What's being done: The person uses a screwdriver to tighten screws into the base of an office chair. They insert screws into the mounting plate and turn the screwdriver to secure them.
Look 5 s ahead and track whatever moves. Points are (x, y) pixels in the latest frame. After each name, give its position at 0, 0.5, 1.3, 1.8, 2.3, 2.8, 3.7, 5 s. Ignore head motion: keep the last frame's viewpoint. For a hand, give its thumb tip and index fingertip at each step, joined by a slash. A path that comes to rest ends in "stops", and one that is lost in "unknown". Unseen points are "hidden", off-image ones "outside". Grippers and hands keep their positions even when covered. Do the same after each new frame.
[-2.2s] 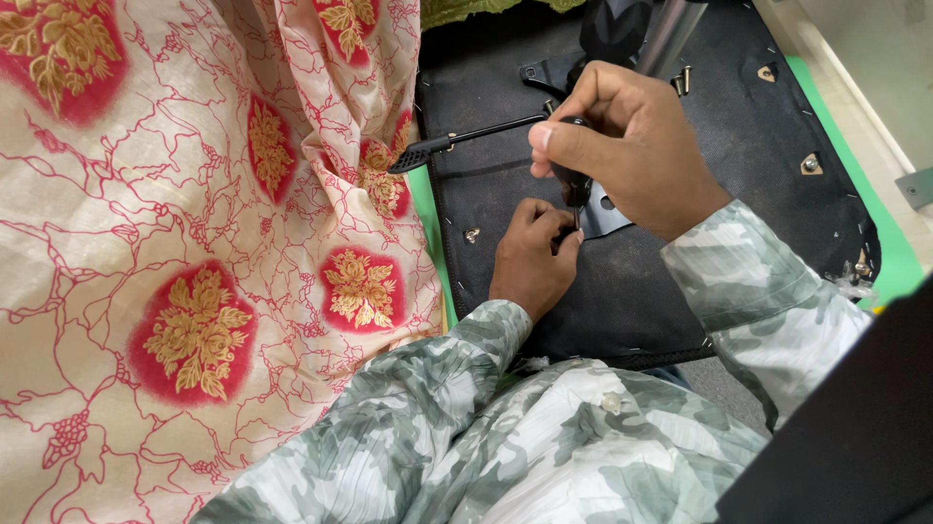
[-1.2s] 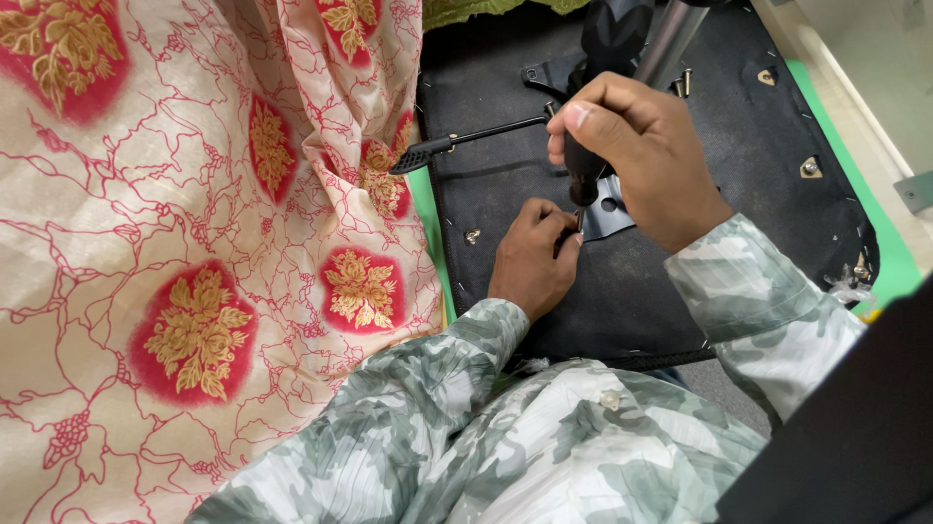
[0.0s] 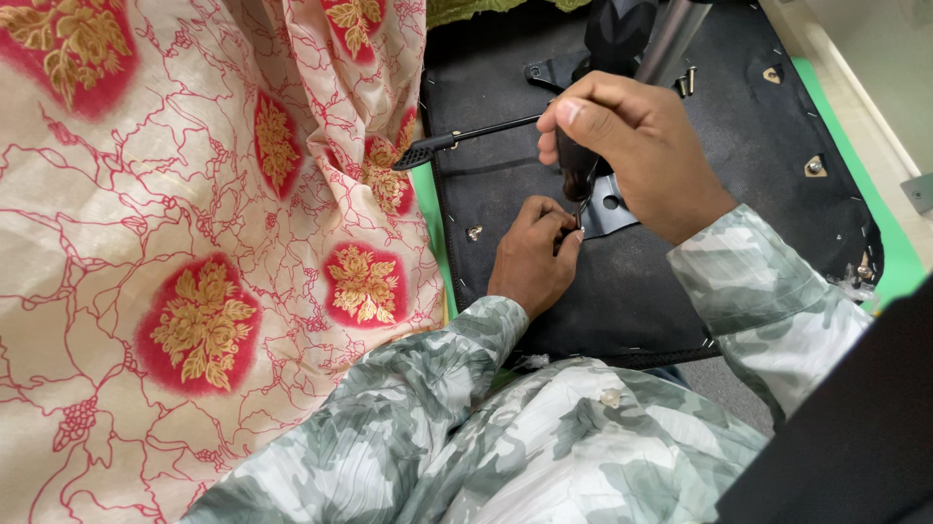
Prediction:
black-handled screwdriver: (577, 169) (586, 166) (579, 168) (594, 167) (587, 160) (589, 158) (591, 151) (569, 161)
right hand: (565, 109)/(549, 134) (550, 115)/(560, 127) (569, 117)/(561, 135) (577, 102)/(563, 141) (597, 81)/(558, 119) (557, 100)/(580, 117) (595, 77)/(575, 110) (546, 114)/(548, 126)

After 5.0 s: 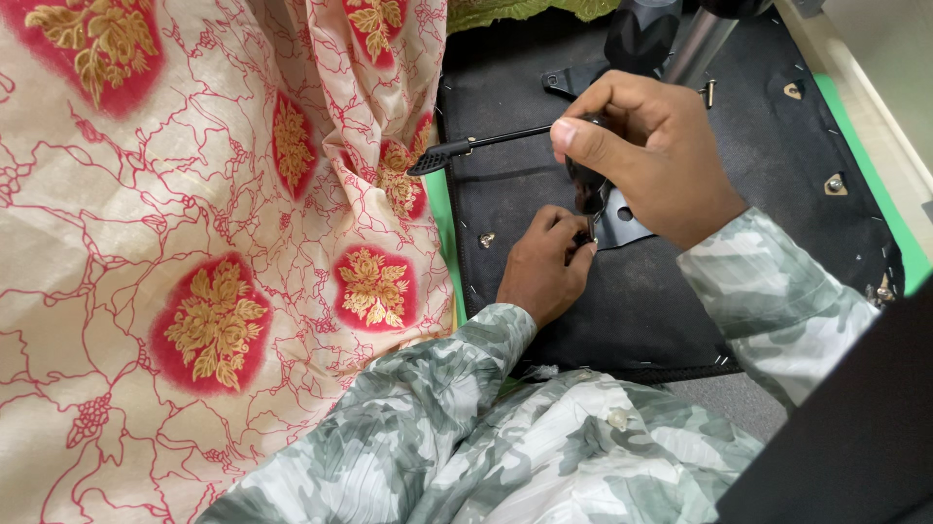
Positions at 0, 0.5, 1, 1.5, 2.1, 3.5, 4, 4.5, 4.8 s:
black-handled screwdriver: (588, 179) (612, 170) (592, 180) (586, 176) (614, 164) (615, 171) (609, 173) stops
right hand: (567, 131)/(567, 142) (610, 83)/(599, 106) (576, 127)/(545, 143) (560, 115)/(553, 177) (626, 89)/(591, 123) (617, 112)/(577, 133) (607, 115)/(566, 135) (607, 113)/(570, 142) (586, 119)/(570, 154)

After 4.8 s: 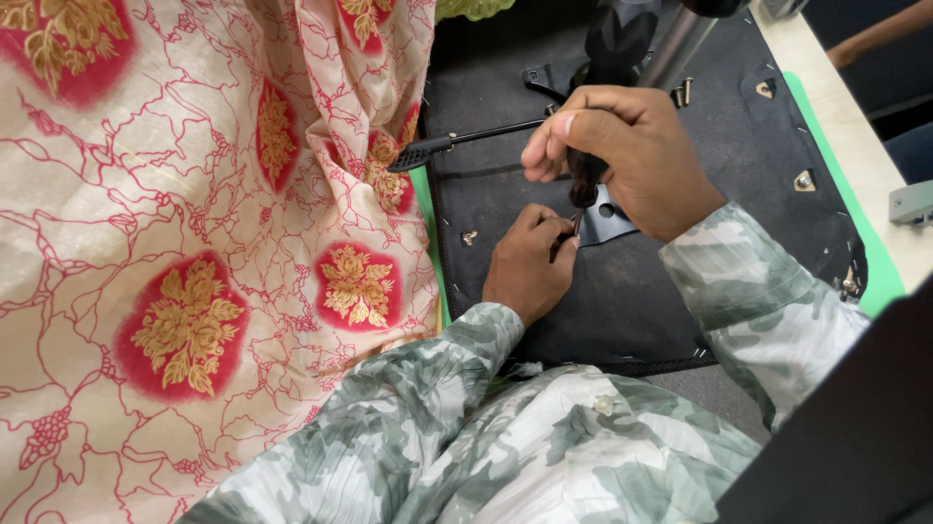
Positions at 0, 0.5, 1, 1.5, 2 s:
right hand: (568, 116)/(552, 151) (574, 117)/(556, 150) (571, 118)/(560, 156) (576, 132)/(580, 154) (566, 111)/(580, 164)

